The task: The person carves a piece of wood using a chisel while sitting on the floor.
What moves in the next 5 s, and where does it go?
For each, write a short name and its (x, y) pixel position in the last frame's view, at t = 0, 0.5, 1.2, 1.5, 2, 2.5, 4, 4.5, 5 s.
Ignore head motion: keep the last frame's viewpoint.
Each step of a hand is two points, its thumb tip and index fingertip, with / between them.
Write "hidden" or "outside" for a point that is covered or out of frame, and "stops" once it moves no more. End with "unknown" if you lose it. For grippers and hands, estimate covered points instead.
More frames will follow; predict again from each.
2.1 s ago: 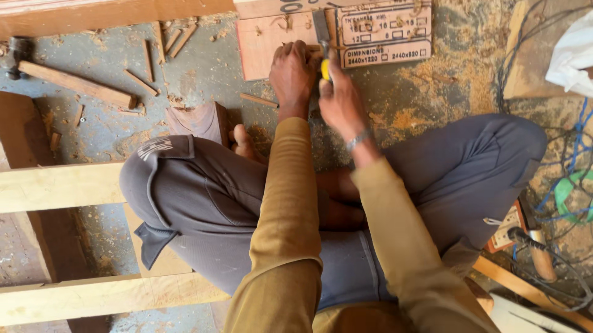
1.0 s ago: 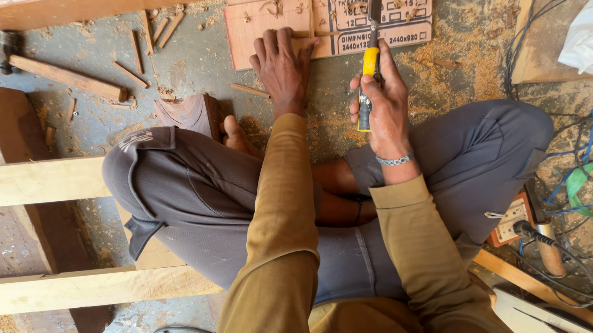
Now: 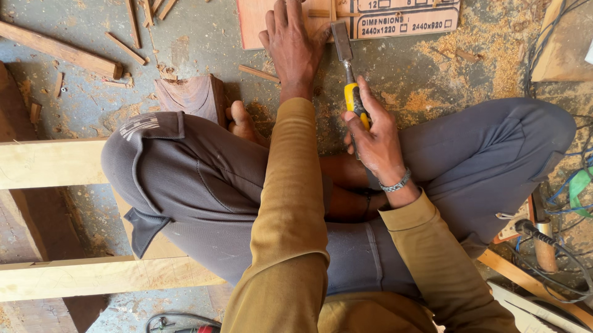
chisel with yellow and black handle: (351, 85) (347, 85) (350, 80) (348, 78) (346, 78) (343, 41) (342, 56) (346, 32) (394, 48)
thin wooden stick: (333, 12) (331, 10) (333, 10) (332, 10) (331, 7) hidden hidden (329, 1) (327, 1)
left hand: (331, 26)/outside (329, 26)/outside (329, 26)/outside (324, 29)/(298, 2) (319, 26)/(298, 0) (319, 27)/outside (329, 26)/outside stops
right hand: (346, 116)/(361, 75) (341, 116)/(358, 75) (348, 109)/(359, 69) (345, 107)/(356, 70) (343, 104)/(354, 62) (341, 71)/(355, 31) (339, 77)/(353, 38) (348, 52)/(357, 17) (390, 70)/(401, 33)

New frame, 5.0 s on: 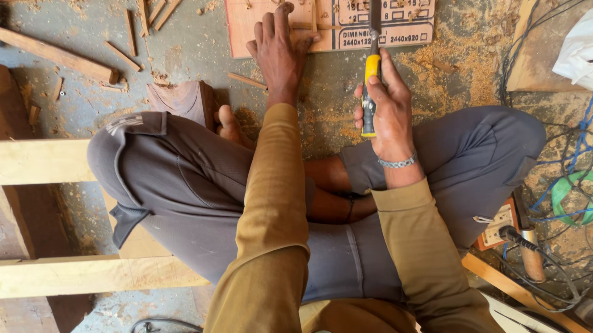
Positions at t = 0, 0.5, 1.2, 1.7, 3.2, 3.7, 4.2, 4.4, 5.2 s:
chisel with yellow and black handle: (373, 58) (368, 52) (351, 71) (335, 88) (329, 65) (328, 43) (365, 66) (359, 70) (330, 86)
thin wooden stick: (314, 17) (305, 12) (312, 16) (317, 17) (322, 1) (316, 2) (310, 3) (311, 8) (315, 11)
left hand: (317, 36)/(290, 9) (307, 28)/(297, 29) (319, 36)/(275, 11) (311, 43)/(275, 9) (321, 38)/(279, 15) (319, 36)/(290, 8) (320, 27)/(303, 29) (318, 35)/(287, 20) (308, 43)/(280, 7)
right hand: (370, 78)/(380, 45) (363, 72)/(375, 39) (347, 97)/(359, 59) (332, 115)/(341, 77) (325, 77)/(336, 42) (329, 68)/(341, 36) (361, 85)/(373, 53) (355, 92)/(367, 59) (331, 108)/(335, 73)

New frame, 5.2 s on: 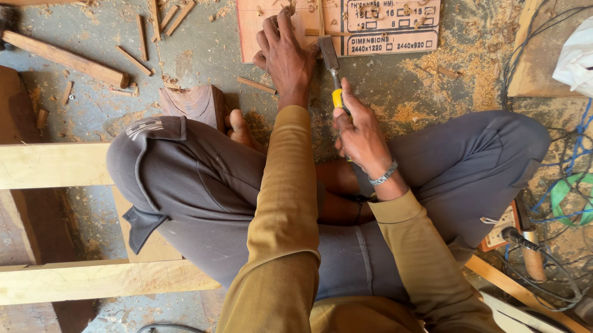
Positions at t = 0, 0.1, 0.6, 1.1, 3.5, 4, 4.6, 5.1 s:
chisel with yellow and black handle: (337, 91) (337, 89) (330, 69) (337, 81) (365, 67) stops
thin wooden stick: (322, 18) (321, 17) (319, 4) (319, 11) hidden hidden hidden hidden
right hand: (339, 113)/(343, 78) (337, 111)/(340, 77) (330, 86)/(338, 51) (335, 97)/(342, 62) (363, 82)/(369, 49) stops

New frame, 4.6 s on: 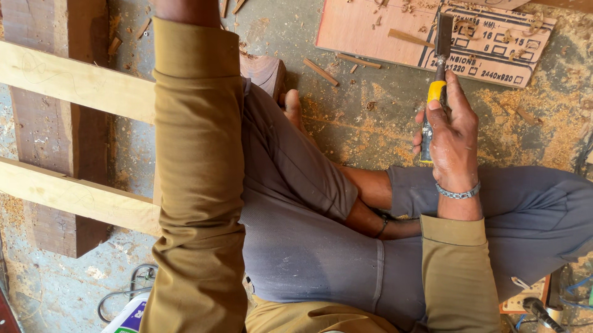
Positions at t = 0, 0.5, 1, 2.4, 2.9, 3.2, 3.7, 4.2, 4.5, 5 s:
chisel with yellow and black handle: (438, 84) (442, 83) (448, 81) (435, 83) (434, 83) (434, 82) (452, 79) (454, 80) (449, 84) (419, 105)
thin wooden stick: hidden hidden (373, 41) (418, 24) (413, 16) (411, 12) (407, 5) (403, 15) (409, 19) (414, 20)
left hand: (356, 31)/(351, 24) (340, 62)/(342, 58) (362, 47)/(367, 41) outside/(410, 1) unknown
right hand: (429, 103)/(448, 70) (432, 101)/(453, 68) (438, 101)/(459, 67) (425, 103)/(446, 68) (423, 103)/(444, 69) (423, 102)/(444, 68) (440, 99)/(462, 66) (442, 100)/(465, 67) (436, 109)/(459, 77) (409, 130)/(429, 98)

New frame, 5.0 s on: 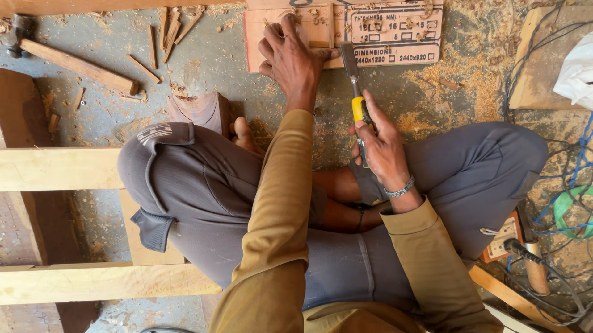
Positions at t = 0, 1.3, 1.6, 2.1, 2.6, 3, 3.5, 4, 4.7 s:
chisel with yellow and black handle: (358, 99) (340, 91) (339, 89) (342, 92) (339, 63) (341, 66) (384, 63) (349, 99) (342, 92)
thin wooden stick: (331, 27) (332, 25) (333, 22) (333, 22) (338, 16) (335, 20) (331, 26) stops
left hand: (332, 53)/(289, 19) (317, 55)/(287, 18) (307, 53)/(288, 16) (319, 56)/(286, 16) (320, 56)/(288, 17) (311, 54)/(286, 16) (328, 51)/(288, 17) (322, 53)/(286, 17) (311, 52)/(286, 15)
right hand: (357, 124)/(365, 90) (342, 112)/(351, 81) (340, 108)/(350, 76) (342, 108)/(348, 81) (342, 89)/(350, 59) (343, 85)/(349, 53) (378, 84)/(389, 55) (344, 127)/(354, 89) (337, 115)/(348, 79)

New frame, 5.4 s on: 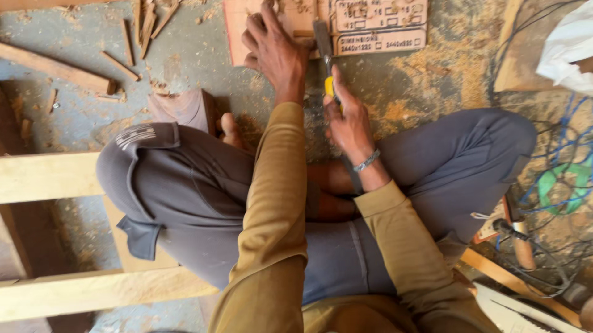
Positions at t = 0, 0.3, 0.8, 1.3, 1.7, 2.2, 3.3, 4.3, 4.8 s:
chisel with yellow and black handle: (329, 79) (330, 74) (328, 70) (327, 79) (322, 62) (323, 71) (369, 58) (335, 91) (323, 69)
thin wooden stick: (315, 13) (318, 7) (318, 4) (315, 7) outside (314, 5) (309, 8) (313, 14) (312, 5)
left hand: (305, 41)/(267, 4) (310, 41)/(268, 3) (311, 46)/(271, 5) (305, 46)/(271, 6) (304, 44)/(267, 2) (301, 46)/(270, 7) (308, 37)/(311, 29) (314, 45)/outside (309, 45)/outside
right hand: (327, 97)/(335, 64) (327, 91)/(335, 59) (325, 89)/(334, 54) (323, 87)/(332, 52) (321, 81)/(331, 46) (322, 81)/(330, 45) (368, 73)/(379, 42) (333, 117)/(341, 83) (319, 92)/(333, 63)

